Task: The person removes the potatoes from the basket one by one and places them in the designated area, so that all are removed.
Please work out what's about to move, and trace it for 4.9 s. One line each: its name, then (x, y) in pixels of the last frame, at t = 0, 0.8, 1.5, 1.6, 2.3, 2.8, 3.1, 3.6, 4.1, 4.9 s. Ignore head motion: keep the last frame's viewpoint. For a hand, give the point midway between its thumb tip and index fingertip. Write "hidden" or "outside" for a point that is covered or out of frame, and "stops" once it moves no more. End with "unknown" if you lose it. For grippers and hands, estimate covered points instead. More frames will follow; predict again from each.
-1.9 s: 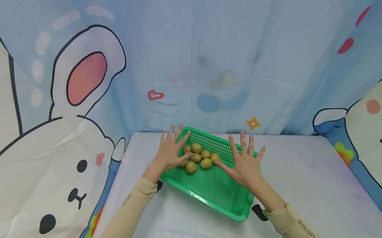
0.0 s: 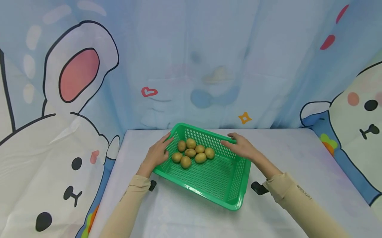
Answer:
yellow potato: (209, 153) (209, 153) (208, 152) (208, 152) (208, 152) (211, 152) (217, 142) (238, 131) (263, 145) (261, 158)
right hand: (233, 138) (225, 146) (220, 150) (220, 149) (220, 148) (222, 146) (228, 138) (249, 127) (272, 142) (272, 155)

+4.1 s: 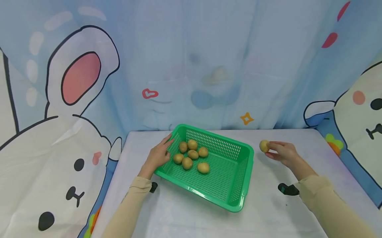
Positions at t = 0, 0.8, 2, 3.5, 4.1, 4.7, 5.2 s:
yellow potato: (264, 146) (263, 159) stops
yellow potato: (204, 168) (204, 168) (204, 168) (201, 170) (206, 163) (234, 141) (265, 144)
right hand: (274, 142) (275, 156) (268, 133) (211, 161) (216, 154) (243, 134) (273, 138)

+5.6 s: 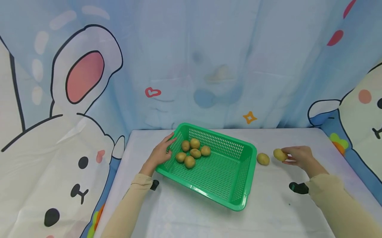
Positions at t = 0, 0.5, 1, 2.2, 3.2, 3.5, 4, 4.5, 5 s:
yellow potato: (280, 155) (282, 163) stops
yellow potato: (205, 151) (205, 151) (205, 151) (205, 151) (203, 151) (204, 150) (215, 144) (245, 142) (282, 162)
right hand: (291, 149) (294, 159) (295, 150) (227, 141) (215, 146) (217, 145) (228, 139) (258, 138) (295, 156)

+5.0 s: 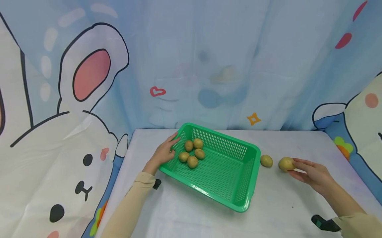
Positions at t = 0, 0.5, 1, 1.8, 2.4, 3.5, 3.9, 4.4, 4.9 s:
yellow potato: (286, 164) (291, 177) (289, 180) (291, 182) stops
oblong yellow potato: (199, 153) (199, 153) (199, 153) (199, 153) (199, 153) (199, 154) (198, 154) (199, 153) (208, 150)
right hand: (300, 159) (303, 171) (299, 175) (292, 148) (245, 136) (212, 150) (210, 150) (211, 149) (221, 146)

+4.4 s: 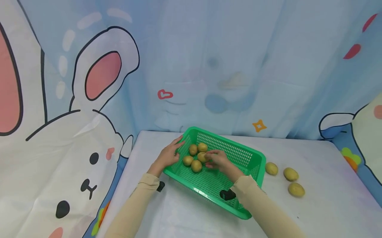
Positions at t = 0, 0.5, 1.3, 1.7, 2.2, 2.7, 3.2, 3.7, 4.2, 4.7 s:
oblong yellow potato: (203, 157) (213, 155) (251, 152) (279, 163) (305, 188) (311, 193) (319, 201) (317, 205) (323, 204) (323, 204)
right hand: (216, 154) (226, 150) (262, 148) (288, 158) (314, 181) (323, 188) (337, 201) (332, 203) (336, 200) (314, 173)

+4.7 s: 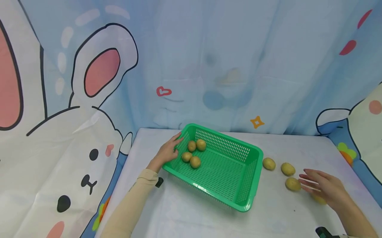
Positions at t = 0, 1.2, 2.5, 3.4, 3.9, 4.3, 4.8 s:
round yellow potato: (195, 162) (195, 162) (194, 163) (201, 158) (217, 147) (240, 144) (259, 147)
right hand: (309, 168) (231, 140) (205, 156) (212, 152) (229, 143) (250, 139) (268, 142)

